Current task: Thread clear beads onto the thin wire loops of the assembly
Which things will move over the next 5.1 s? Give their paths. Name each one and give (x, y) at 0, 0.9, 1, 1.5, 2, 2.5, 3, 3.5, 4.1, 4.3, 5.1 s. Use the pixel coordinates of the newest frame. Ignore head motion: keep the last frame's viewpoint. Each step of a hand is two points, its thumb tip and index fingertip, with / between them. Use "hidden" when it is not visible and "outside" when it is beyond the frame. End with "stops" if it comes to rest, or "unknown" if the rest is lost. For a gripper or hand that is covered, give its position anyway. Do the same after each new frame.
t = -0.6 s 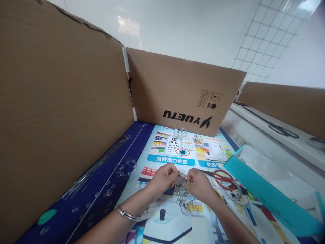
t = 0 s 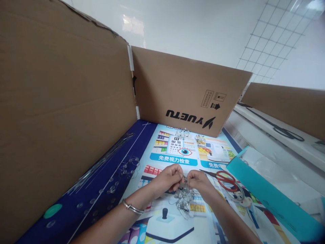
wire loop assembly with clear beads: (184, 199) (186, 193) (186, 194) (183, 195) (184, 197) (181, 202) (182, 202) (183, 207) (181, 205) (180, 205) (178, 207)
left hand: (185, 175)/(183, 178) (186, 176)/(187, 169) (186, 177)/(187, 170) (181, 178)/(187, 178) (184, 173)/(184, 169) (182, 175)/(184, 164) (181, 183)/(185, 165) (180, 180)/(187, 174) (177, 176)/(177, 177) (174, 175)/(174, 176) (168, 184)/(175, 186)
right hand: (190, 183)/(189, 184) (189, 178)/(192, 179) (190, 178)/(191, 179) (192, 179)/(192, 178) (189, 179)/(189, 181) (184, 184)/(184, 185) (186, 181)/(188, 185) (187, 180)/(187, 182) (190, 187)/(184, 181) (187, 188)/(183, 183) (184, 189)/(179, 190)

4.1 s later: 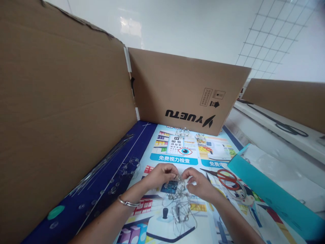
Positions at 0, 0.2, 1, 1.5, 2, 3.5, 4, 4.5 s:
wire loop assembly with clear beads: (181, 204) (180, 204) (179, 206) (182, 204) (183, 200) (185, 197) stops
left hand: (177, 176)/(177, 177) (173, 175)/(174, 176) (168, 184)/(175, 186) (177, 182)/(178, 180) (175, 175)/(175, 175) (179, 179)/(178, 177) (179, 178)/(179, 176) (177, 181)/(178, 181)
right hand: (190, 186)/(184, 180) (187, 188)/(183, 183) (184, 189)/(179, 189) (185, 182)/(178, 181) (189, 180)/(183, 181) (184, 179)/(181, 177) (186, 179)/(182, 179) (186, 181)/(185, 180)

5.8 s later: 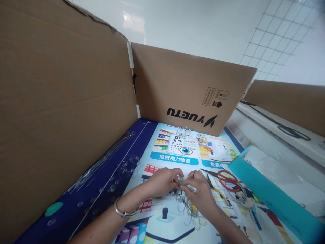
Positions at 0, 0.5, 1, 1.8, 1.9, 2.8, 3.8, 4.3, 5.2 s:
wire loop assembly with clear beads: (185, 202) (187, 205) (185, 205) (186, 201) (187, 201) (184, 206) (190, 209) (189, 208) (181, 211)
left hand: (176, 185)/(183, 178) (180, 186)/(184, 178) (178, 187)/(186, 178) (178, 176)/(178, 176) (182, 177)/(181, 177) (184, 176)/(185, 162) (181, 187)/(188, 173) (180, 186)/(187, 181) (177, 177)/(180, 182)
right hand: (186, 186)/(183, 188) (186, 187)/(182, 188) (186, 186)/(184, 189) (196, 185)/(194, 185) (195, 185)/(193, 185) (187, 189)/(185, 190) (188, 189)/(190, 191) (186, 186)/(188, 188) (184, 188)/(182, 187)

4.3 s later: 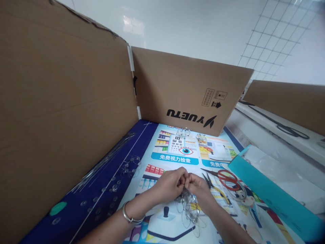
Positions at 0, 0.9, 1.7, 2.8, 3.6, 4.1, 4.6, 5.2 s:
wire loop assembly with clear beads: (190, 206) (182, 209) (181, 206) (177, 209) (175, 205) (177, 206) (186, 195) (185, 191)
left hand: (180, 185)/(187, 180) (178, 176)/(181, 181) (184, 178)/(185, 180) (179, 166)/(170, 169) (180, 175)/(180, 175) (182, 177)/(183, 177) (178, 174)/(177, 173) (177, 180)/(174, 178)
right hand: (187, 185)/(189, 186) (184, 187)/(182, 186) (185, 184)/(184, 182) (182, 187)/(183, 189) (184, 187)/(188, 186) (185, 185)/(185, 188) (182, 177)/(179, 178) (198, 172)/(196, 171)

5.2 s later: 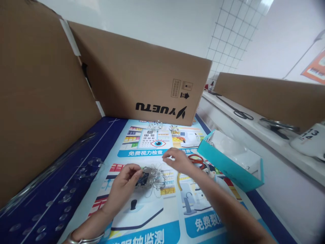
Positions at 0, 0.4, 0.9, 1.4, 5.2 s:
right hand: (165, 160)/(163, 159) (200, 169)/(200, 172) (231, 155)/(230, 156) (235, 161)/(235, 167) (227, 159)/(225, 159)

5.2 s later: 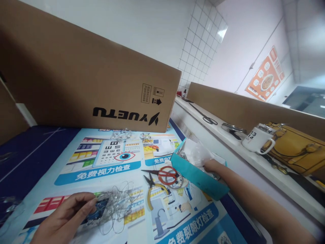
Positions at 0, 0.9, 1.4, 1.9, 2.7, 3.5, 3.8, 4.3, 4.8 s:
wire loop assembly with clear beads: (115, 205) (110, 207) (104, 208) (96, 213) (96, 215) (111, 207) (110, 207) (108, 205) (109, 205)
left hand: (97, 200)/(93, 196) (93, 198)/(96, 198) (89, 194)/(91, 196) (91, 198)/(95, 202) (92, 196)/(89, 209) (97, 200)/(104, 195) (94, 203)/(102, 198) (91, 202)/(95, 201) (89, 204)/(98, 202)
right hand: (199, 161)/(197, 161) (171, 190)/(168, 193) (109, 186)/(107, 185) (104, 193)/(98, 193) (107, 199)/(94, 198) (119, 184)/(123, 191) (115, 187)/(120, 194) (116, 187)/(117, 194) (119, 186)/(118, 191)

